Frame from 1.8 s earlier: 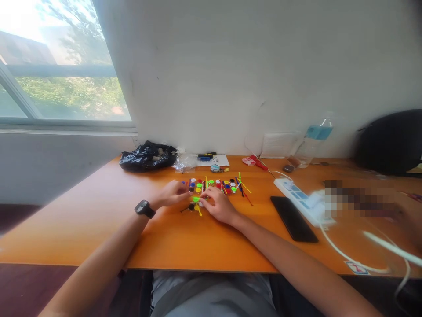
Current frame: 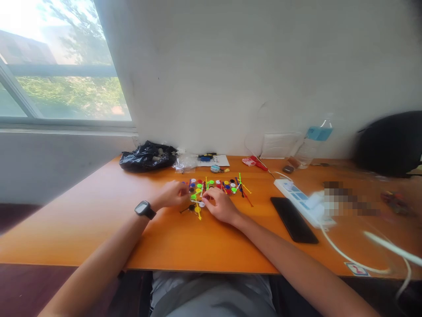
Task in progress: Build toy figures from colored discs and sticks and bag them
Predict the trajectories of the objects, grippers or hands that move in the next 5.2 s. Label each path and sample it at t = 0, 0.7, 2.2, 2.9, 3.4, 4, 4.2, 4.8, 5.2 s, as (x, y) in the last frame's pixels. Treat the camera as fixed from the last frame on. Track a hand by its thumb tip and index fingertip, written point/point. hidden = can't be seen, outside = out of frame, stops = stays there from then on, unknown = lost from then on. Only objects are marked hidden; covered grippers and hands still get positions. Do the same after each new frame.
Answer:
green disc-and-stick figure: (194, 198) (193, 198) (183, 202) stops
yellow disc-and-stick figure: (198, 210) (198, 210) (190, 214) stops
black disc-and-stick figure: (191, 208) (191, 207) (183, 213) stops
white disc-and-stick figure: (202, 204) (202, 204) (189, 207) stops
red stick: hidden hidden hidden (183, 185) (183, 183) (184, 185) (186, 179) (202, 191) (212, 177)
left hand: (189, 196)/(185, 199) (191, 195)/(184, 200) (186, 187)/(185, 187) (182, 186)/(185, 182) (181, 180)/(184, 182) (185, 185)/(186, 187) (184, 177)/(184, 178) (200, 187)/(199, 188) (196, 185)/(196, 179)
right hand: (203, 198)/(204, 202) (197, 213)/(196, 206) (188, 228)/(183, 207) (196, 208)/(195, 200) (197, 207)/(195, 199) (197, 206)/(195, 200) (197, 205)/(195, 198) (203, 192)/(203, 200) (209, 186)/(211, 188)

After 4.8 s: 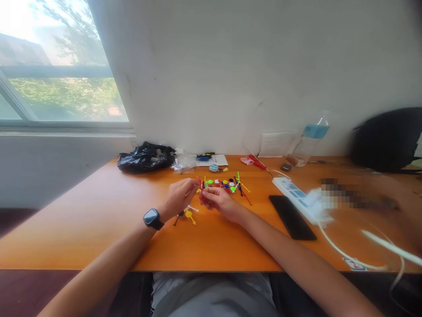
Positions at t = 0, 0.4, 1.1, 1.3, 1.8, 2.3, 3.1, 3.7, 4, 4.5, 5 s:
red disc: (198, 184) (190, 184) (201, 187) (201, 187) (200, 187) (200, 189) (203, 192) (199, 185) (196, 182) (199, 185) (201, 187)
red stick: (201, 191) (210, 177) (204, 188) (204, 188) (204, 188) (203, 191) (203, 201) (200, 190) (197, 183) (202, 186) (203, 188)
left hand: (198, 187)/(198, 189) (195, 185)/(195, 179) (203, 191)/(201, 186) (202, 190)/(202, 186) (202, 193)/(202, 188) (201, 195)/(202, 193) (203, 194)/(205, 192) (197, 186)/(198, 184) (192, 183)/(193, 181) (198, 186)/(197, 184) (201, 190)/(200, 188)
right hand: (202, 192)/(202, 200) (207, 186)/(209, 188) (205, 190)/(206, 192) (207, 189)/(208, 193) (211, 191)/(210, 195) (210, 193)/(207, 195) (211, 186)/(206, 185) (213, 183)/(207, 199) (219, 177)/(214, 199) (208, 186)/(208, 187) (205, 190)/(205, 190)

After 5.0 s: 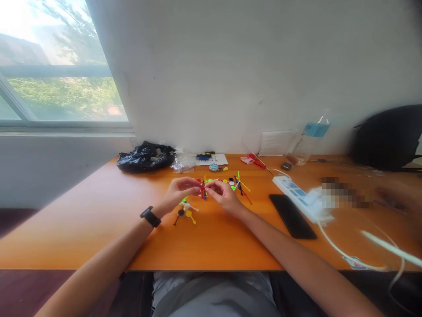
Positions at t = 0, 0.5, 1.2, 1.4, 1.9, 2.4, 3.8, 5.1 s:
red disc: (201, 187) (201, 186) (202, 199) (200, 201) (198, 203) stops
red stick: (203, 188) (203, 188) (206, 200) (205, 201) stops
left hand: (201, 190)/(200, 187) (200, 187)/(200, 185) (181, 187)/(182, 182) (182, 185)/(181, 184) (185, 184)/(188, 184) (185, 186)/(187, 187) (195, 185)/(200, 183) (203, 192)/(204, 190)
right hand: (205, 189)/(205, 189) (205, 189)/(206, 190) (203, 201)/(200, 200) (203, 203)/(199, 202) (202, 204)/(196, 203) (202, 204)/(196, 202) (204, 189)/(205, 193) (209, 189)/(206, 191)

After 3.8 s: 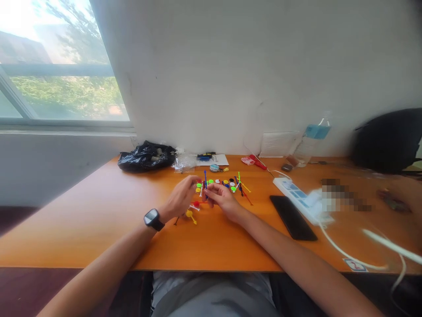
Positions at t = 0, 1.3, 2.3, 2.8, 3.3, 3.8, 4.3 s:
red disc: (196, 204) (196, 204) (196, 204) (196, 204) (196, 204) (198, 203) (205, 195)
red stick: (203, 203) (203, 203) (203, 203) (203, 203) (203, 203) (204, 202) (209, 194)
blue disc: (196, 186) (201, 189) (204, 189) (203, 186) (200, 182) (197, 183) (187, 175)
blue stick: (206, 181) (205, 190) (206, 192) (205, 190) (201, 183) (198, 183) (184, 171)
left hand: (196, 185)/(201, 183) (204, 192)/(205, 190) (200, 184)/(205, 184) (201, 187)/(202, 183) (198, 184)/(197, 181) (196, 182)/(195, 180) (187, 176)/(188, 174)
right hand: (205, 190)/(206, 193) (209, 190)/(207, 191) (213, 186)/(209, 188) (213, 186)/(207, 185) (205, 197)/(207, 200) (206, 201)/(207, 204) (209, 194)/(209, 198)

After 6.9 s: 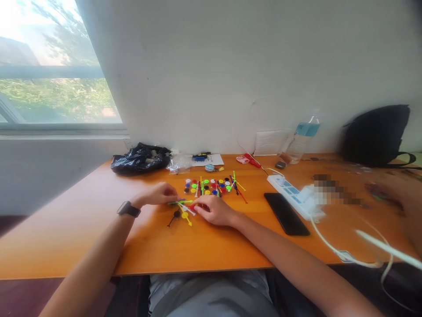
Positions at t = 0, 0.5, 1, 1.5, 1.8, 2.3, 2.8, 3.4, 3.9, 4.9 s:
left hand: (181, 200)/(176, 204) (174, 220)/(184, 202) (183, 217)/(186, 207) (186, 213)/(186, 206) (187, 216)/(184, 205) (181, 218)/(186, 204) (180, 218)/(186, 204) (186, 219)/(187, 207) (187, 219)/(187, 206) (177, 183)/(178, 176)
right hand: (195, 209)/(192, 209) (187, 234)/(182, 198) (192, 215)/(182, 203) (188, 215)/(182, 205) (192, 210)/(185, 206) (192, 211)/(189, 210) (190, 217)/(190, 210) (188, 219)/(189, 211) (187, 220)/(189, 210) (190, 211)/(189, 202)

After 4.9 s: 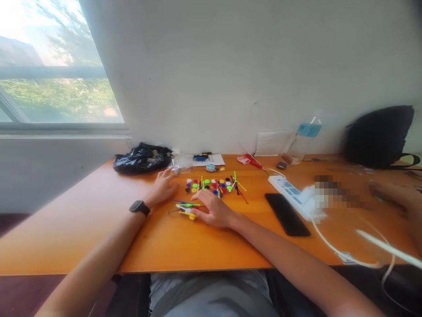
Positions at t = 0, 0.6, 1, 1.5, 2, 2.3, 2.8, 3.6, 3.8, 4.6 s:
small clear plastic bag: (176, 166) (176, 166) (176, 166) (176, 166) (175, 166) (175, 166) (178, 166) (185, 171) (195, 171) (202, 169)
left hand: (179, 183)/(180, 176) (177, 179)/(178, 173) (177, 178)/(178, 173) (169, 171)/(173, 169) (168, 164)/(175, 169) (169, 165)/(174, 167) (171, 164)/(176, 168) (175, 158)/(173, 161) (179, 152)/(177, 156) (206, 172)/(200, 175)
right hand: (192, 211)/(191, 202) (191, 211)/(191, 205) (191, 211)/(191, 206) (191, 210)/(192, 206) (193, 210)/(192, 206) (193, 209)/(193, 205) (193, 209)/(192, 206) (202, 191)/(204, 177) (208, 178)/(216, 160) (209, 162)/(209, 160)

